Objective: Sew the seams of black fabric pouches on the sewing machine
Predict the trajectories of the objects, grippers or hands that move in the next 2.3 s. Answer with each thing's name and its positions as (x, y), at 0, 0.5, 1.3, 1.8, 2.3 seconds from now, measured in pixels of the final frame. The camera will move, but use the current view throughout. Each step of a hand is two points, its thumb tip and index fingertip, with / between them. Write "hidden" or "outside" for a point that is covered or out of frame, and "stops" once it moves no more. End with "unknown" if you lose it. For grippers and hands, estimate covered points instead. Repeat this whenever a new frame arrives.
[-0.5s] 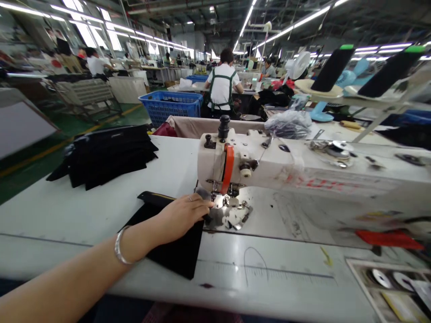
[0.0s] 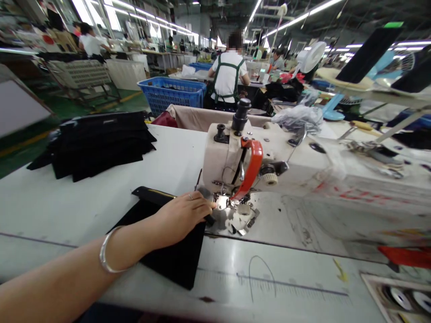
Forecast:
black fabric zipper pouch: (168, 238) (168, 239) (161, 225) (164, 233) (182, 215)
metal thread snips: hidden hidden (256, 206) (205, 253) (209, 248)
left hand: (205, 217)/(213, 215) (206, 213)/(209, 214) (196, 197)/(200, 197) (208, 192)/(208, 194) (223, 185)/(225, 182)

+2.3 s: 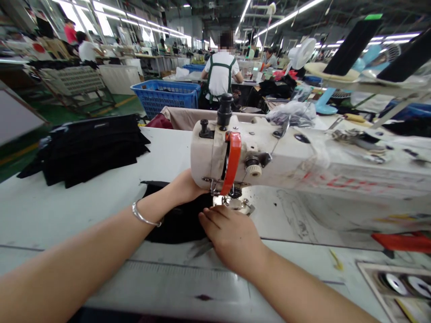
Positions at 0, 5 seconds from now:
left hand: (217, 184)/(219, 181) (184, 229)/(215, 207)

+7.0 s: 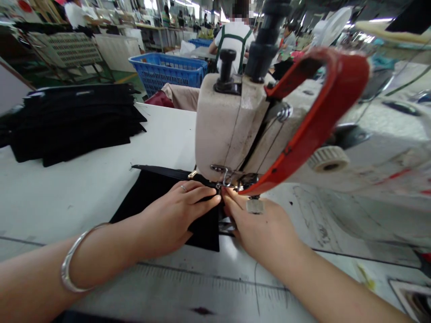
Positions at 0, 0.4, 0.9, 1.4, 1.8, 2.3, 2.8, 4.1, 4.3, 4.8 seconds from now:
black fabric zipper pouch: (170, 203) (170, 202) (171, 202) (169, 203) (170, 203) (171, 204) (170, 195) (179, 193) (179, 192) (177, 180)
metal thread snips: (228, 226) (228, 224) (270, 195) (271, 195) (276, 204) (251, 222) (231, 264) (241, 259) (247, 259) (236, 248)
metal swing-away seam guide: (243, 217) (243, 217) (243, 217) (243, 217) (243, 217) (241, 215) (245, 202) stops
left hand: (180, 225)/(220, 201) (185, 221)/(220, 199) (186, 219)/(222, 197) (181, 223)/(221, 202) (181, 221)/(220, 202) (197, 207)/(219, 198) (200, 218)/(218, 210) (214, 228)/(217, 234) (212, 227)/(217, 233) (209, 217)/(217, 223)
right hand: (244, 219)/(224, 202) (237, 219)/(223, 200) (264, 187)/(263, 199) (262, 189)/(262, 198) (258, 201)/(257, 202) (241, 213)/(230, 208) (225, 252)/(214, 245) (244, 242)/(225, 242) (251, 240)/(223, 236) (238, 235)/(217, 224)

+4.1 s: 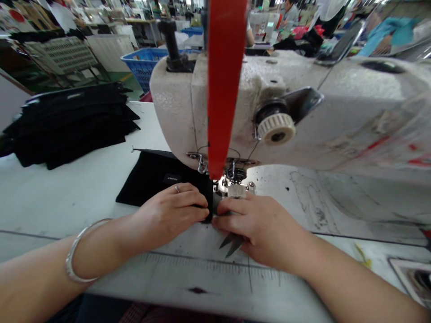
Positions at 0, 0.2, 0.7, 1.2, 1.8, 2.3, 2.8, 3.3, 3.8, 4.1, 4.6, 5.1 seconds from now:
black fabric zipper pouch: (170, 185) (169, 184) (167, 172) (168, 155) (162, 149) (167, 238) (172, 248) (170, 235) (163, 228) (168, 232) (172, 236) (173, 235)
metal thread snips: (233, 243) (238, 243) (228, 234) (227, 219) (228, 220) (220, 232) (224, 235) (224, 234) (223, 221) (215, 321) outside outside
left hand: (203, 215)/(209, 221) (201, 215)/(209, 221) (197, 206)/(208, 211) (199, 181)/(207, 188) (189, 171)/(203, 175) (186, 192)/(209, 182) (203, 210)/(209, 206) (161, 212)/(148, 197) (119, 222)/(142, 217) (157, 319)/(184, 280) (187, 306)/(206, 298) (192, 307)/(205, 300)
right hand: (237, 228)/(218, 229) (242, 226)/(214, 223) (230, 222)/(210, 212) (226, 209)/(212, 195) (225, 206)/(214, 195) (229, 225)/(202, 199) (231, 230)/(211, 214) (233, 229)/(213, 215) (218, 222)/(207, 225) (213, 300)/(211, 300) outside/(203, 322) outside

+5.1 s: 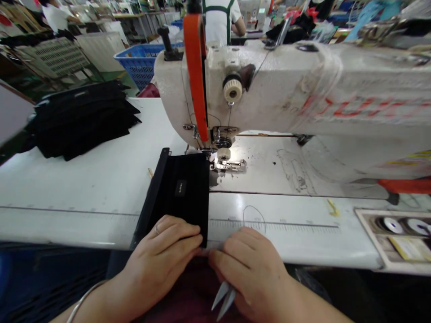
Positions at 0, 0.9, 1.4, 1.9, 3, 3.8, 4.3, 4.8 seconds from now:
black fabric zipper pouch: (178, 197) (178, 179) (178, 163) (177, 152) (171, 139) (159, 162) (168, 186) (165, 187)
metal thread snips: (225, 297) (216, 249) (212, 230) (218, 202) (217, 191) (217, 192) (217, 202) (221, 208)
left hand: (195, 244)/(205, 239) (202, 209)/(212, 195) (188, 201)/(204, 201) (194, 175)/(205, 179) (196, 156)/(203, 162) (193, 162)/(203, 163) (192, 180)/(205, 166) (191, 186)/(208, 182)
right hand: (219, 258)/(211, 261) (214, 222)/(205, 228) (225, 216)/(203, 201) (227, 199)/(208, 182) (218, 179)/(208, 169) (220, 184)/(209, 170) (219, 194)/(204, 183) (229, 199)/(206, 190)

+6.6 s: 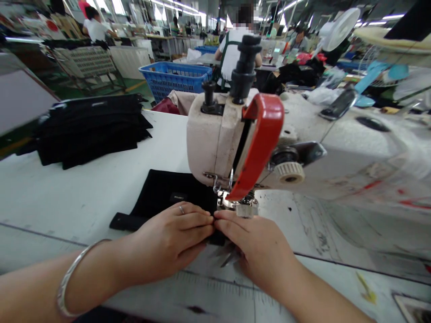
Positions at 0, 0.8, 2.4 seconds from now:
black fabric zipper pouch: (172, 205) (173, 176) (172, 174)
metal thread snips: (231, 255) (244, 228) (227, 222)
left hand: (209, 241)/(220, 232) (209, 208)/(215, 203) (211, 198)/(215, 203)
right hand: (242, 243)/(214, 227) (245, 220)/(234, 211) (232, 209)/(219, 204)

